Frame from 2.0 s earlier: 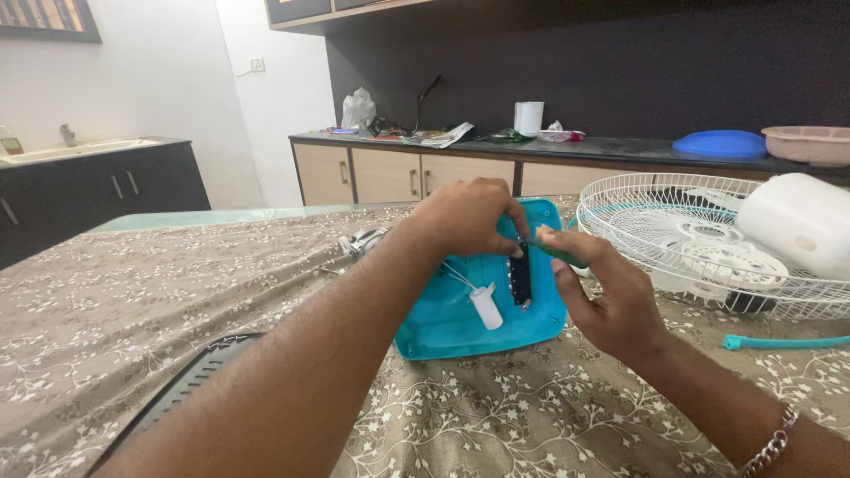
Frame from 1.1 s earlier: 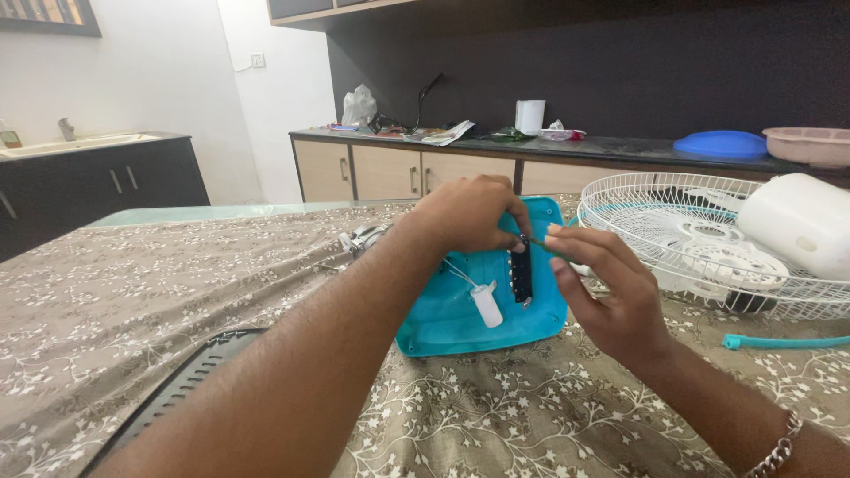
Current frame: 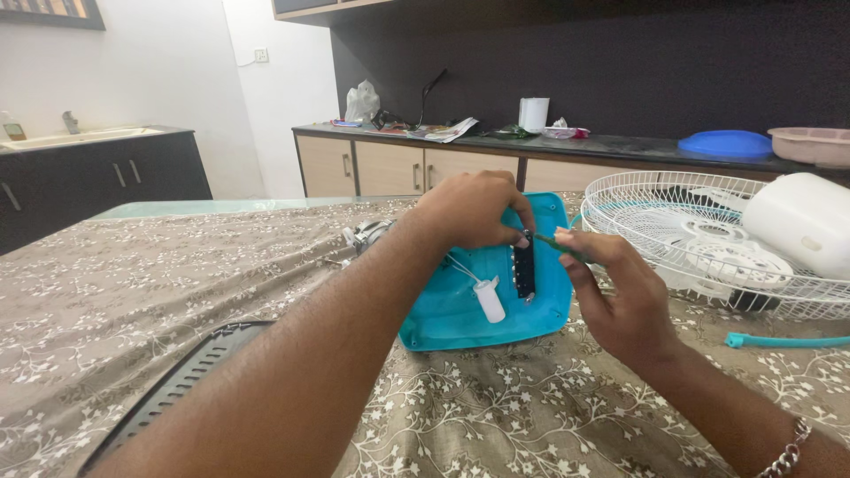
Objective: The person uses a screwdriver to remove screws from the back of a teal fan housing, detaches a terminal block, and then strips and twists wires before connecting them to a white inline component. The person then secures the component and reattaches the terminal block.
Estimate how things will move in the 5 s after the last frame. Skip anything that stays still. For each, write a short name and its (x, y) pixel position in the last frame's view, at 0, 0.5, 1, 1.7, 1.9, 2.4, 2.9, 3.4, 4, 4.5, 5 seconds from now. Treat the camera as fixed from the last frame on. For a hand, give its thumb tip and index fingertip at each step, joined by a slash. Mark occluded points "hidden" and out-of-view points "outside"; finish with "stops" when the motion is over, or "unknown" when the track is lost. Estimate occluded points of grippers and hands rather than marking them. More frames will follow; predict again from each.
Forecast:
green-handled screwdriver: (555, 244) (550, 241) (549, 238) (549, 239) (560, 245) (601, 241) (554, 297) (520, 336) (524, 342) (527, 331) (589, 242)
small metal screw: hidden hidden hidden hidden hidden (528, 236) (541, 231) (428, 287) (320, 340) hidden hidden
left hand: (520, 249)/(525, 231) (521, 250)/(528, 231) (521, 249)/(528, 230) (520, 249)/(531, 231) (522, 244)/(532, 230) (524, 247)/(534, 234) (545, 234)/(541, 216) (377, 297)/(376, 289) (315, 344)/(322, 327) (298, 299)/(312, 294) (450, 220)/(446, 200)
right hand: (560, 263)/(562, 238) (571, 268)/(570, 252) (574, 266)/(562, 242) (567, 266)/(555, 250) (561, 272)/(553, 256) (593, 244)/(594, 218) (535, 306)/(535, 286) (505, 350)/(496, 330) (504, 354)/(499, 340) (508, 339)/(502, 327) (611, 246)/(601, 255)

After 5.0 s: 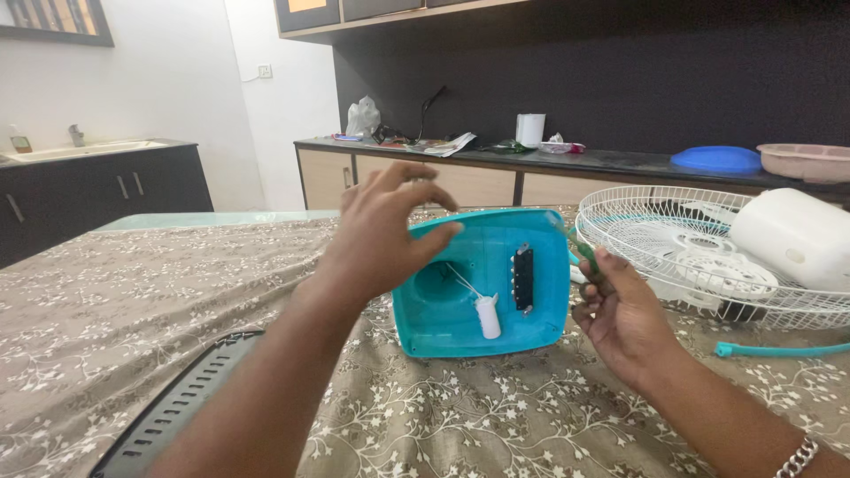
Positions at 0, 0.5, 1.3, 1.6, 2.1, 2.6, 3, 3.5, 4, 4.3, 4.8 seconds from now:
green-handled screwdriver: (584, 252) (565, 337) (569, 343) (566, 346) (561, 344) (564, 344) (554, 336) (561, 350) (572, 353) (573, 351) (568, 345)
left hand: (450, 231)/(446, 212) (516, 317)/(536, 242) (549, 261)/(512, 208) (541, 259)/(510, 212) (537, 260)/(506, 211) stops
right hand: (605, 256)/(596, 264) (569, 319)/(546, 324) (558, 318)/(545, 330) (551, 320)/(532, 329) (548, 320)/(527, 327) (547, 321)/(529, 326) (547, 318)/(531, 336) (542, 320)/(531, 325) (557, 310)/(536, 318) (557, 319)/(533, 329) (548, 322)/(524, 330)

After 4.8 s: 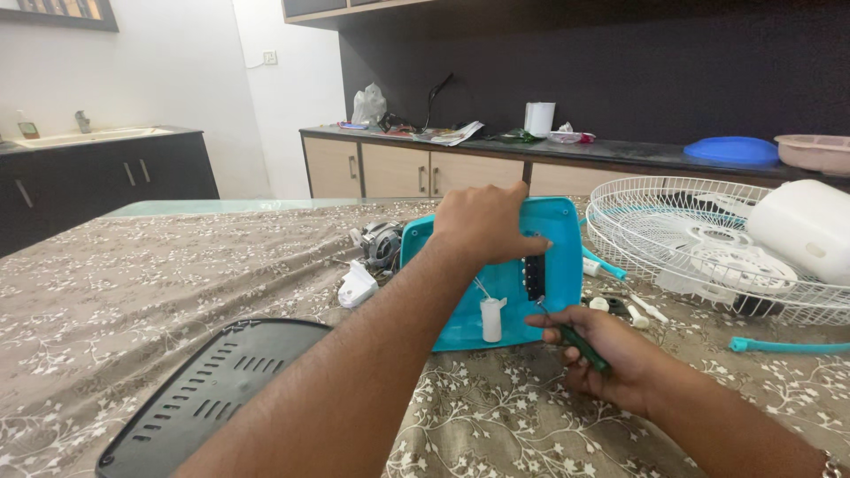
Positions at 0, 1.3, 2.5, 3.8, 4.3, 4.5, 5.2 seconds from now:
green-handled screwdriver: (575, 340) (575, 366) (566, 300) (573, 300) (571, 300) stops
right hand: (556, 316)/(531, 324) (548, 322)/(551, 332) (537, 302)/(549, 311) (540, 300)/(541, 314) (542, 302)/(541, 316) (541, 313)/(545, 307) (537, 305)/(552, 313)

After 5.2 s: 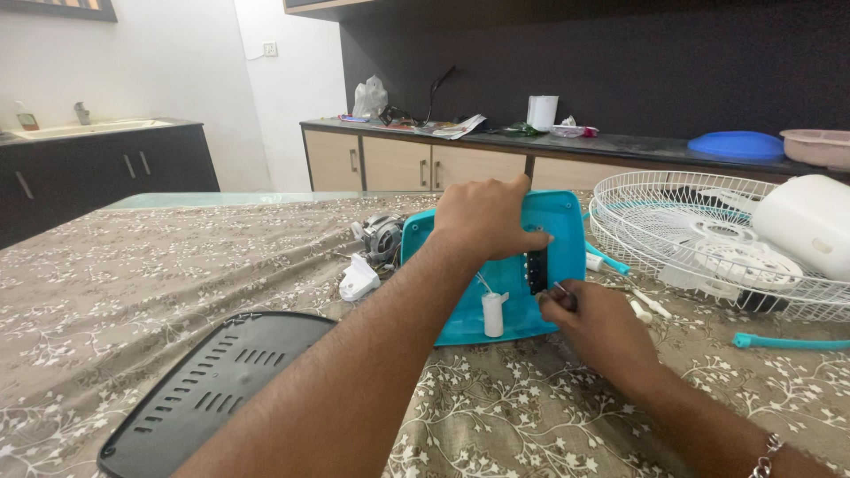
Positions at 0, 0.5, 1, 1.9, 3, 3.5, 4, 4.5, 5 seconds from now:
green-handled screwdriver: (567, 296) (564, 297) (566, 298) (564, 302) (569, 292) (571, 344) (507, 355) (496, 323) (579, 280)
small metal screw: (541, 296) (538, 296) (539, 298) (538, 298) (542, 301) (515, 304) (445, 318) (387, 330) (336, 340)
left hand: (546, 248)/(512, 199) (545, 248)/(513, 199) (546, 250)/(513, 201) (545, 250)/(513, 201) (543, 245)/(529, 188) (514, 310)/(514, 301) (366, 320)/(361, 320) (324, 334)/(320, 330) (334, 349)/(339, 329)
right hand: (539, 301)/(554, 309) (538, 301)/(555, 308) (542, 304)/(557, 306) (540, 304)/(560, 311) (541, 312)/(549, 301) (524, 306)/(527, 314) (453, 336)/(453, 354) (459, 340)/(461, 352) (539, 287)/(552, 288)

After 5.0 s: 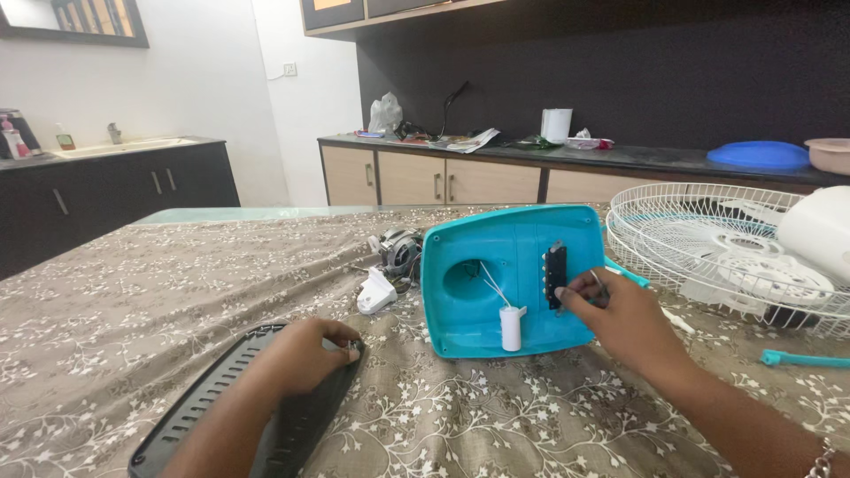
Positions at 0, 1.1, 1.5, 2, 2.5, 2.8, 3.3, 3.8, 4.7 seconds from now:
green-handled screwdriver: (600, 288) (587, 267) (601, 348) (602, 363) (637, 352) (776, 373) (793, 339) (574, 313) (523, 300)
black terminal switch block with white buttons: (555, 275) (565, 266) (570, 263) (554, 290) (570, 315) (669, 326) (718, 376) (719, 377) (724, 379)
white cylindrical capacitor with wires: (511, 328) (511, 328) (511, 328) (511, 328) (511, 328) (511, 328) (511, 328) (511, 328) (505, 299)
left hand: (353, 356)/(358, 336) (434, 236)/(431, 244) (437, 224)/(411, 204) (549, 314)/(540, 282) (546, 319)/(536, 290) (443, 242)/(414, 232) (444, 294)/(430, 288) (454, 297)/(425, 286) (450, 300)/(428, 286)
right hand: (559, 295)/(572, 296) (551, 280)/(566, 265) (582, 266)/(544, 269) (564, 309)/(549, 301) (574, 329)/(570, 315) (679, 340)/(702, 342) (727, 349)/(746, 338) (531, 334)/(549, 312) (492, 313)/(510, 279)

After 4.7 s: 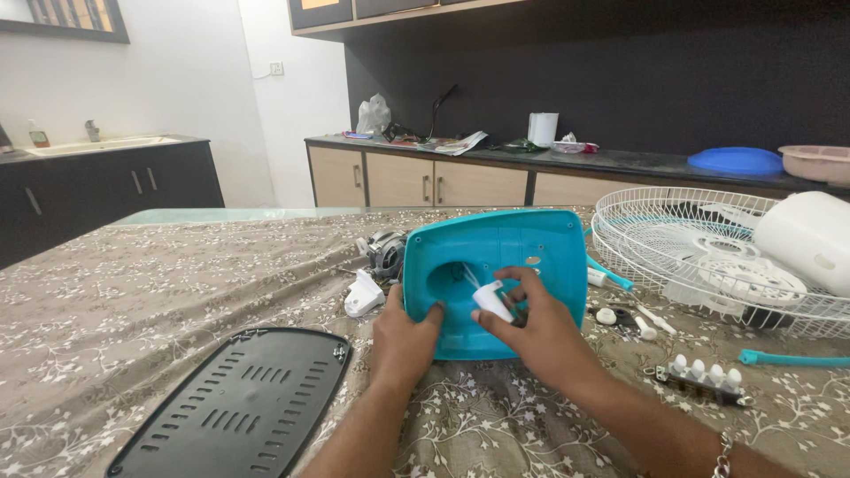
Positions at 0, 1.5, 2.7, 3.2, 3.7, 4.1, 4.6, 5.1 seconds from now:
green-handled screwdriver: (511, 305) (511, 354) (571, 365) (583, 315) (552, 322) (562, 358) (581, 413) (581, 413)
teal fan base housing: (495, 281) (492, 287) (492, 287) (491, 285) (502, 285) (502, 285) (502, 285) (519, 301)
white cylindrical capacitor with wires: (493, 304) (464, 344) (464, 344) (464, 344) (460, 332) (463, 329) (486, 367) (500, 357)
left hand: (439, 305)/(417, 292) (376, 313)/(342, 271) (334, 351)/(282, 309) (420, 313)/(401, 305) (469, 321)/(438, 297) (474, 333)/(441, 295) (514, 361)/(492, 325) (453, 294)/(428, 276)
right hand: (481, 318)/(499, 285) (489, 361)/(487, 362) (525, 301)/(512, 309) (570, 297)/(550, 302) (538, 330)/(522, 323) (550, 369)/(553, 344) (490, 296)/(478, 322) (486, 309)/(471, 320)

